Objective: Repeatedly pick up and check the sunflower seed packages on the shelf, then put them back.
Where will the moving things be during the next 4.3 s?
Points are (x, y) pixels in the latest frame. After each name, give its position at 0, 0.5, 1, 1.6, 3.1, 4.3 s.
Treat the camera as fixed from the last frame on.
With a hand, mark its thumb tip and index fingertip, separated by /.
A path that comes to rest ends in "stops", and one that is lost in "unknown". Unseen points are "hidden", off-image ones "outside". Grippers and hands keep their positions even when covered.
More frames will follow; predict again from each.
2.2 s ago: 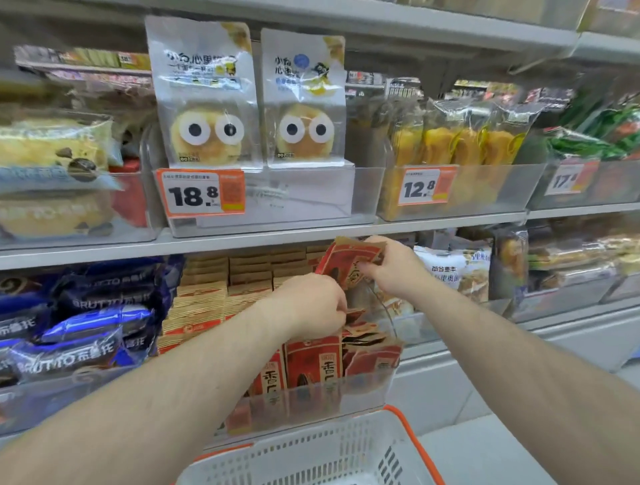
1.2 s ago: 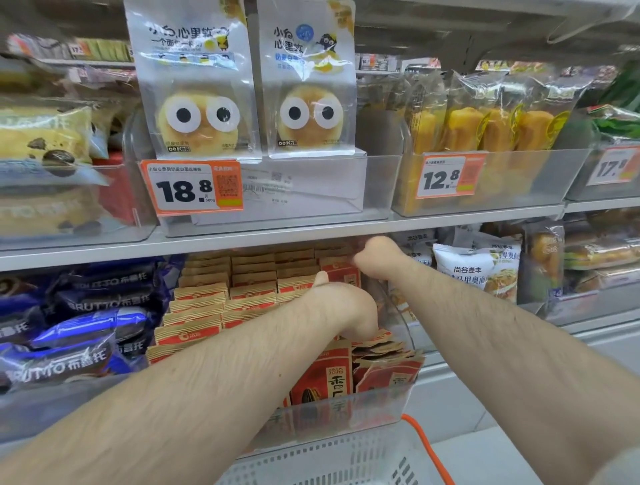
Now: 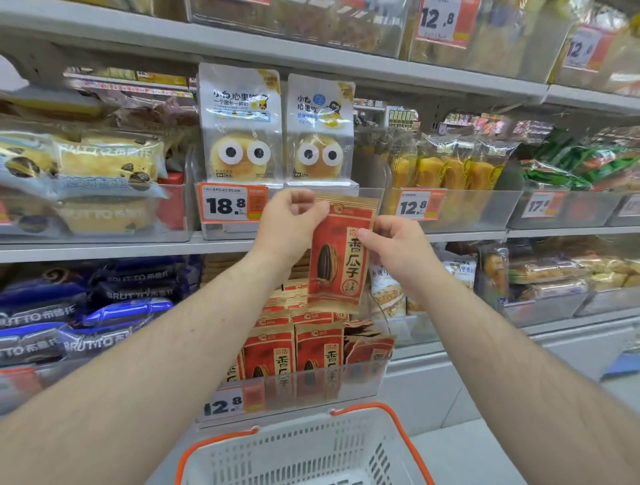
red sunflower seed packet: (340, 254) (310, 390) (308, 427) (312, 434) (312, 385) (320, 460)
left hand: (324, 200)/(318, 198) (292, 333)/(307, 339) (286, 361)/(306, 363) (289, 364)/(309, 365) (294, 378)/(309, 365) (322, 420)/(337, 394)
right hand: (359, 232)/(351, 234) (323, 358)/(317, 356) (334, 361)/(316, 382) (334, 373)/(325, 406) (314, 450)/(324, 398) (326, 401)/(318, 423)

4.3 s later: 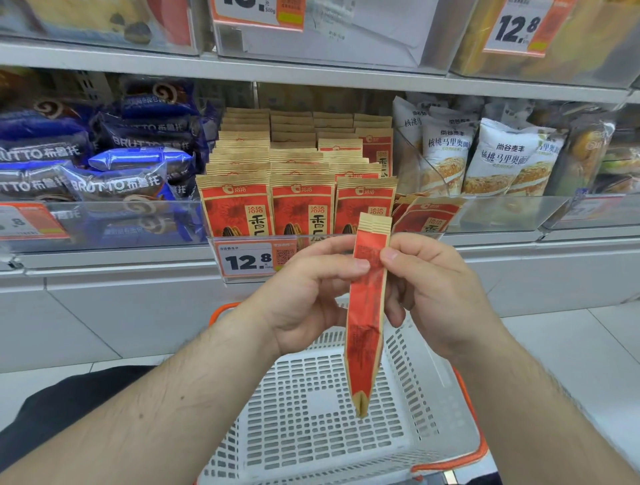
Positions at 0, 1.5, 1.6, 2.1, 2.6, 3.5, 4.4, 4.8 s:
red sunflower seed packet: (366, 312) (352, 287) (353, 284) (360, 290) (360, 300) (370, 265) (368, 311) (375, 331)
left hand: (374, 269)/(388, 251) (358, 256)/(358, 224) (356, 245)/(358, 228) (332, 236)/(354, 242) (335, 238)/(352, 238) (340, 244)/(355, 231) (384, 300)/(376, 243) (380, 287)/(392, 280)
right hand: (379, 251)/(366, 275) (361, 286)/(346, 277) (350, 284)/(349, 281) (395, 238)/(378, 260) (402, 241)/(384, 263) (390, 310)/(367, 265) (384, 263)/(382, 284) (384, 267)/(386, 289)

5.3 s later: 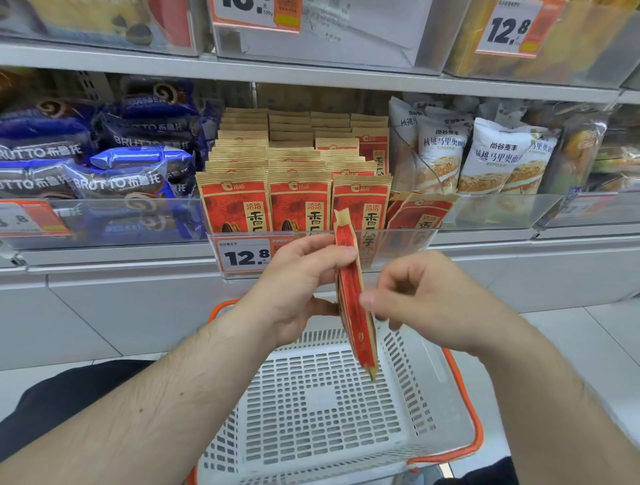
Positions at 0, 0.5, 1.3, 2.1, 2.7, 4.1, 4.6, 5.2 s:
red sunflower seed packet: (355, 295) (355, 285) (352, 282) (368, 267) (385, 246) (375, 161) (371, 158) hidden
left hand: (357, 254)/(353, 242) (347, 246)/(344, 237) (335, 228)/(365, 236) (348, 242)/(375, 264) (354, 236)/(371, 225) (420, 182)/(396, 179) (400, 179)/(384, 186) (387, 125)/(419, 125)
right hand: (353, 294)/(379, 310) (366, 340)/(374, 357) (355, 282)/(350, 277) (395, 236)/(384, 274) (398, 250)/(394, 240) (392, 139)/(396, 135) (391, 144)/(390, 141) (422, 128)/(413, 120)

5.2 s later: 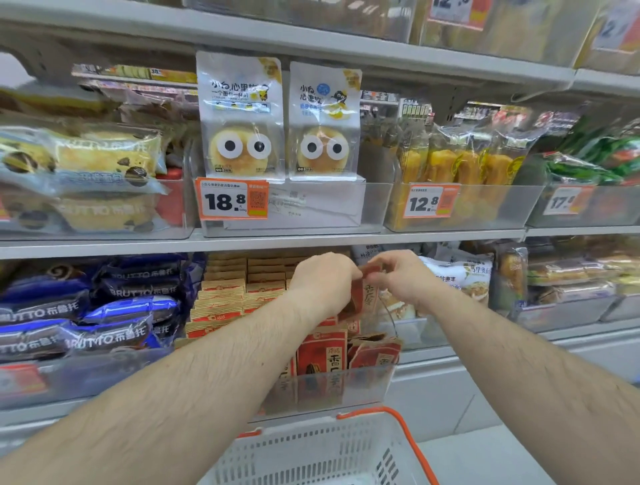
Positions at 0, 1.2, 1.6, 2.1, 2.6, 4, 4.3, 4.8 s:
red sunflower seed packet: (360, 297) (254, 440) (262, 464) (271, 446) (275, 421) (272, 484) outside outside
left hand: (338, 282)/(366, 278) (226, 358)/(255, 361) (242, 372)/(271, 378) (249, 378)/(279, 383) (257, 390)/(279, 385) (293, 464)/(286, 392) (275, 470)/(299, 419) (273, 470)/(299, 411)
right hand: (368, 279)/(360, 275) (280, 357)/(272, 390) (292, 375)/(280, 405) (293, 399)/(292, 431) (286, 450)/(284, 431) (293, 416)/(284, 450) (282, 432)/(276, 453) (282, 431)/(276, 445)

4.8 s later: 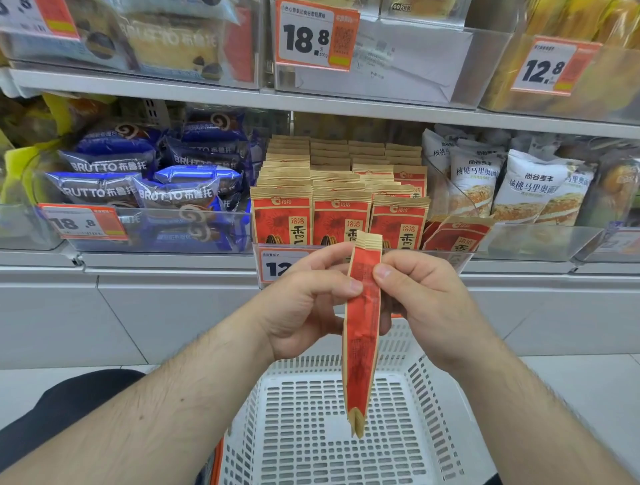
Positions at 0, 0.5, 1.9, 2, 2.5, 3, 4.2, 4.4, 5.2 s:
red sunflower seed packet: (361, 332) (356, 321) (367, 292) (365, 290) (349, 285) (364, 293) (365, 324) (360, 324) (363, 271)
left hand: (367, 295)/(384, 260) (367, 290)/(355, 245) (374, 345)/(372, 253) (386, 342)/(369, 248) (388, 324)/(317, 214) (377, 339)/(342, 228) (345, 251)/(374, 265) (344, 248)/(372, 262) (348, 264)/(365, 252)
right hand: (373, 267)/(359, 288) (369, 273)/(365, 283) (380, 335)/(395, 353) (382, 332)/(405, 354) (384, 341)/(374, 333) (370, 280)/(377, 302) (403, 248)/(393, 279) (399, 248)/(387, 280) (381, 325)/(368, 285)

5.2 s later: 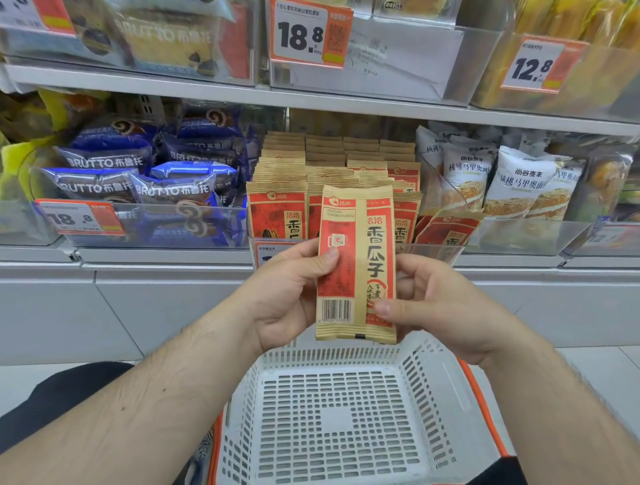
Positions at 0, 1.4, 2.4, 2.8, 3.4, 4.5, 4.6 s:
red sunflower seed packet: (356, 263) (364, 334) (355, 295) (352, 294) (371, 277) (455, 146) (441, 155)
left hand: (341, 256)/(358, 245) (369, 294)/(386, 289) (348, 265)/(348, 255) (354, 264)/(378, 237) (353, 255)/(372, 250) (463, 198)/(458, 202) (468, 203)/(454, 211)
right hand: (373, 314)/(361, 277) (371, 267)/(367, 291) (371, 342)/(382, 358) (343, 324)/(360, 284) (371, 285)/(381, 265) (457, 149)/(468, 131) (445, 158)/(454, 143)

